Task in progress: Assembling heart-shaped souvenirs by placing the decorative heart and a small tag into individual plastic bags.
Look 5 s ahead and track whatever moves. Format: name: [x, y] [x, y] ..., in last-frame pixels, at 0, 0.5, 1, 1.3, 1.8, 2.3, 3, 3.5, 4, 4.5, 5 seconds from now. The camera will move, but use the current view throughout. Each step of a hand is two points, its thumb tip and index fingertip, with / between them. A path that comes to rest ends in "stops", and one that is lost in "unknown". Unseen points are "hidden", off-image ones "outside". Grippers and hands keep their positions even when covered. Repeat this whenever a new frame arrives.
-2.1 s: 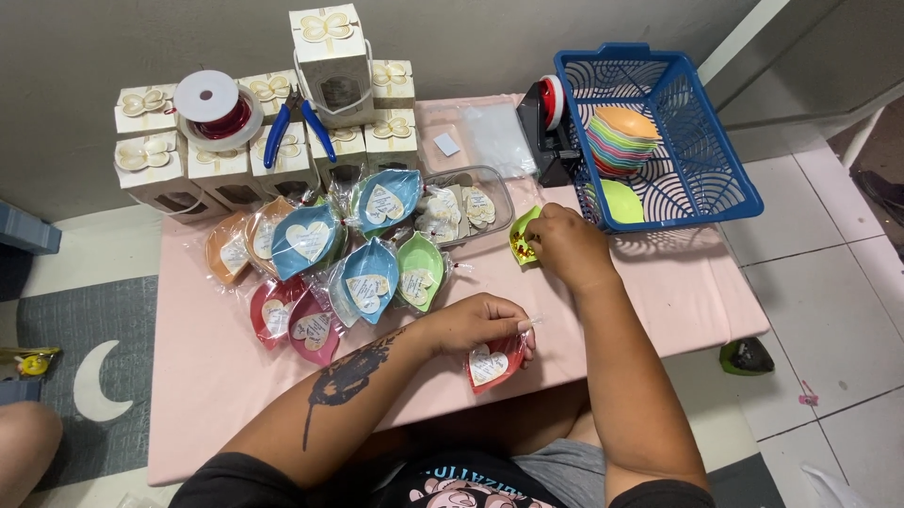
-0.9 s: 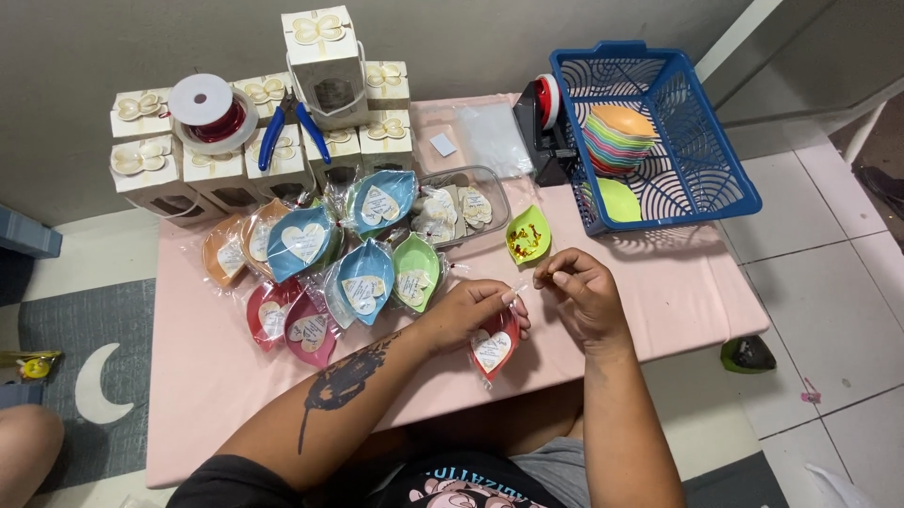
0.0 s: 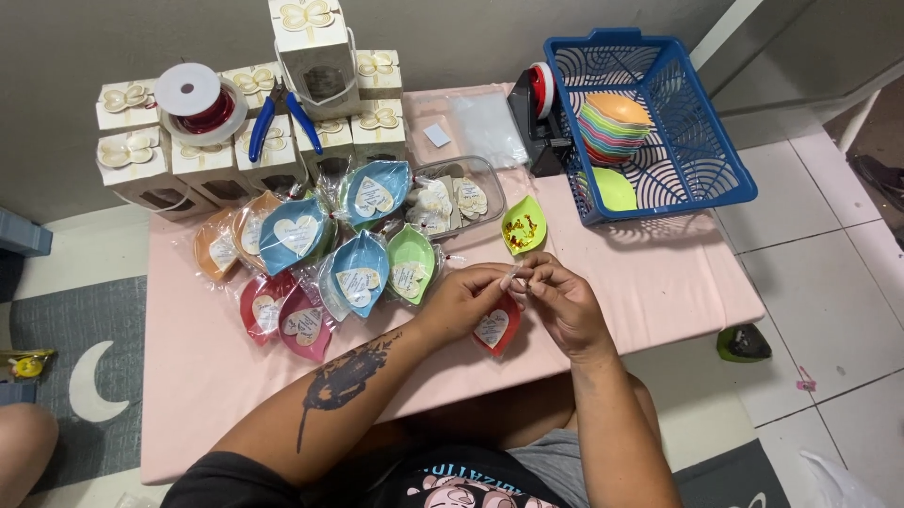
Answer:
bagged red leaf dish with heart tag: [496, 323] [493, 318] [494, 319] [496, 334] [492, 336] [488, 336] [485, 341] [497, 325] stops
left hand: [509, 281]/[521, 290] [502, 275]/[513, 280] [501, 271]/[514, 281] [513, 291]/[524, 303] [512, 290]/[513, 309] [511, 290]/[510, 306] [510, 296]/[508, 313] [515, 293]/[514, 280] stops
right hand: [529, 285]/[531, 290] [519, 286]/[520, 278] [531, 284]/[534, 286] [524, 293]/[530, 294] [517, 302]/[528, 298] [516, 299]/[520, 271] [512, 302]/[515, 295] [519, 289]/[522, 284] stops

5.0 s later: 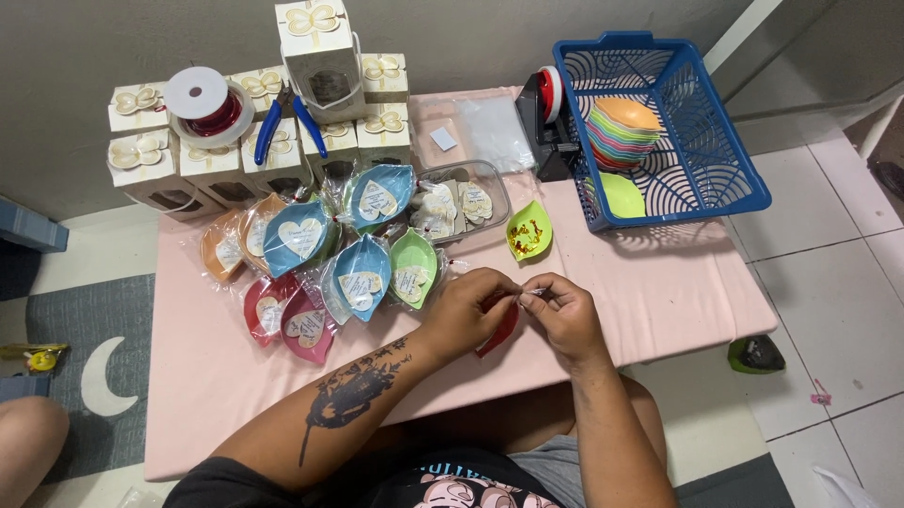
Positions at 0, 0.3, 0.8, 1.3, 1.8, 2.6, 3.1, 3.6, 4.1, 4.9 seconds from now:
bagged red leaf dish with heart tag: [500, 330] [501, 337] [502, 335] [499, 337] [493, 342] [487, 348] [487, 351] [489, 346] stops
gold twist tie: hidden hidden hidden [515, 293] [519, 299] [522, 305] [523, 311] [518, 304] [518, 301] [514, 296]
left hand: [511, 301]/[518, 291] [514, 298]/[519, 291] [514, 296]/[520, 289] [506, 293]/[513, 288] [514, 304]/[518, 297] [517, 313]/[517, 305] [521, 320]/[522, 311] [521, 318]/[520, 303] [519, 311]/[515, 298] [516, 309]/[514, 298]

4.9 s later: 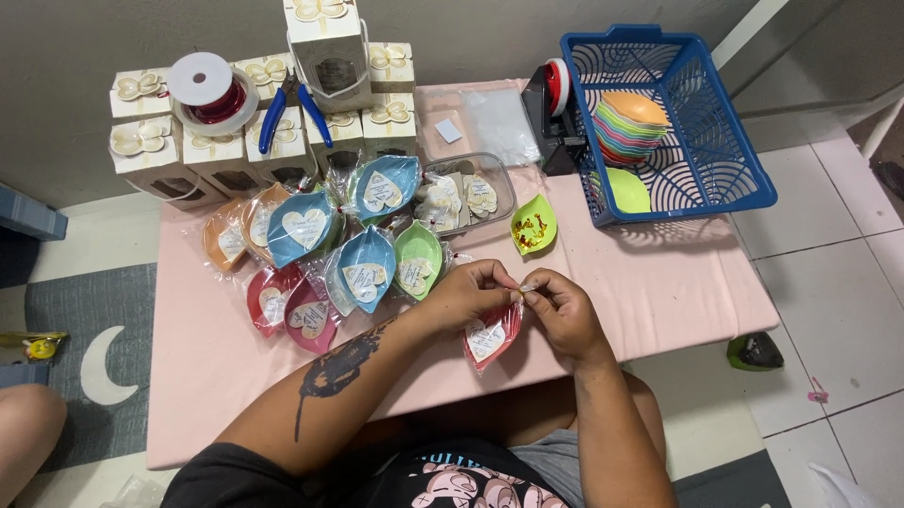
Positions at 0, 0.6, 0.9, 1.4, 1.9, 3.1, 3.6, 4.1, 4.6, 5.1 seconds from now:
bagged red leaf dish with heart tag: [492, 336] [494, 334] [492, 336] [494, 335] hidden [506, 319] [505, 320] [505, 323] [505, 332] [516, 345]
left hand: [520, 303]/[518, 292] [518, 296]/[516, 290] [521, 297]/[520, 290] [520, 295]/[518, 289] [525, 297]/[524, 296] [522, 288]/[526, 273] [523, 292]/[527, 284] [521, 294]/[523, 288] [524, 295]/[523, 290] [526, 305]/[528, 298]

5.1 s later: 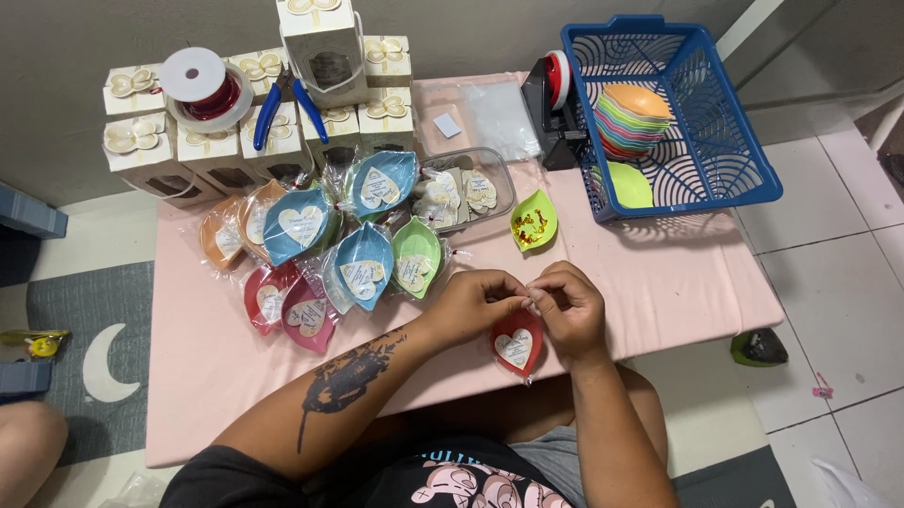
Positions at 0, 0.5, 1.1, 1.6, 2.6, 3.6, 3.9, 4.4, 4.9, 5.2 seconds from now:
bagged red leaf dish with heart tag: [516, 343] [513, 340] [510, 321] [535, 291] [545, 253] [467, 349] [374, 324] [209, 290] [206, 298] [206, 298]
left hand: [526, 302]/[528, 295] [522, 300]/[521, 298] [507, 268]/[505, 277] [528, 290]/[519, 250] [535, 352]/[515, 376] [479, 378]/[457, 340] [403, 339]/[371, 341] [219, 291]/[209, 304] [337, 303]/[330, 297] [518, 290]/[505, 301]
right hand: [535, 284]/[533, 287] [537, 285]/[528, 283] [516, 298]/[520, 281] [550, 279]/[556, 255] [593, 258]/[589, 244] [500, 339]/[494, 337] [522, 325]/[508, 306] [501, 333]/[489, 319] [509, 322]/[496, 311] [552, 295]/[545, 288]

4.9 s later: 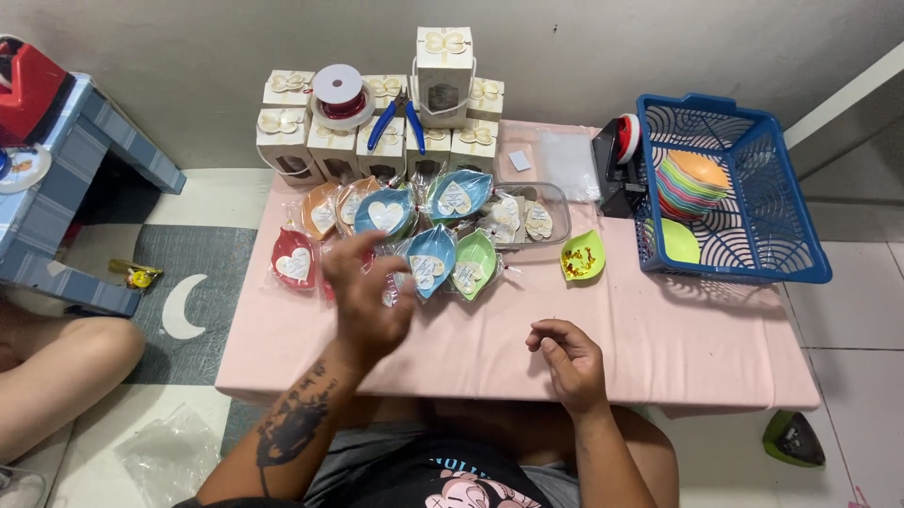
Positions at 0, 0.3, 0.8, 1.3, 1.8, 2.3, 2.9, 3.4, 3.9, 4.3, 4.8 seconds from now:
clear plastic bag: hidden hidden hidden [572, 158] [568, 154] [572, 157] [597, 280] [579, 290] [562, 299] [558, 296] [557, 311]
left hand: [409, 279]/[404, 274] [564, 305]/[550, 313] [564, 314]/[549, 320] [563, 311]/[556, 318] [564, 311]/[556, 317] [564, 309]/[560, 315] [575, 325]/[573, 258] [569, 302]/[568, 294] [571, 318]/[572, 306] [567, 310]/[566, 300] [572, 331]/[575, 310]
right hand: [547, 339]/[537, 327] [592, 323]/[587, 315] [612, 296]/[612, 286] [584, 205]/[581, 199] [576, 192]/[574, 183] [591, 200]/[587, 202] [615, 304]/[611, 319] [576, 316]/[573, 314] [590, 313]/[582, 324] [593, 317]/[586, 310] [587, 315]/[587, 313]

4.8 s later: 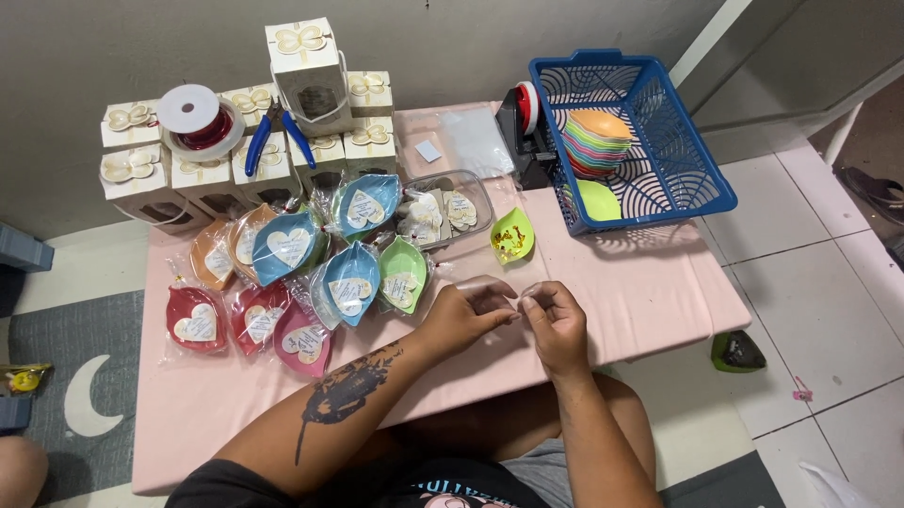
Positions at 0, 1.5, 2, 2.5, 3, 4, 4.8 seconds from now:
clear plastic bag: [496, 301] [509, 306] [508, 281] [501, 268] [486, 269] [477, 279] [495, 294]
left hand: [515, 317]/[514, 294] [510, 292]/[513, 277] [495, 281]/[491, 275] [491, 279]/[485, 272] [492, 278]/[499, 261] [471, 277]/[503, 249] [522, 320]/[525, 285]
right hand: [527, 296]/[527, 294] [547, 286]/[558, 294] [540, 295]/[549, 284] [529, 302]/[528, 284] [530, 297]/[527, 287] [461, 344]/[464, 298] [455, 358]/[468, 290]

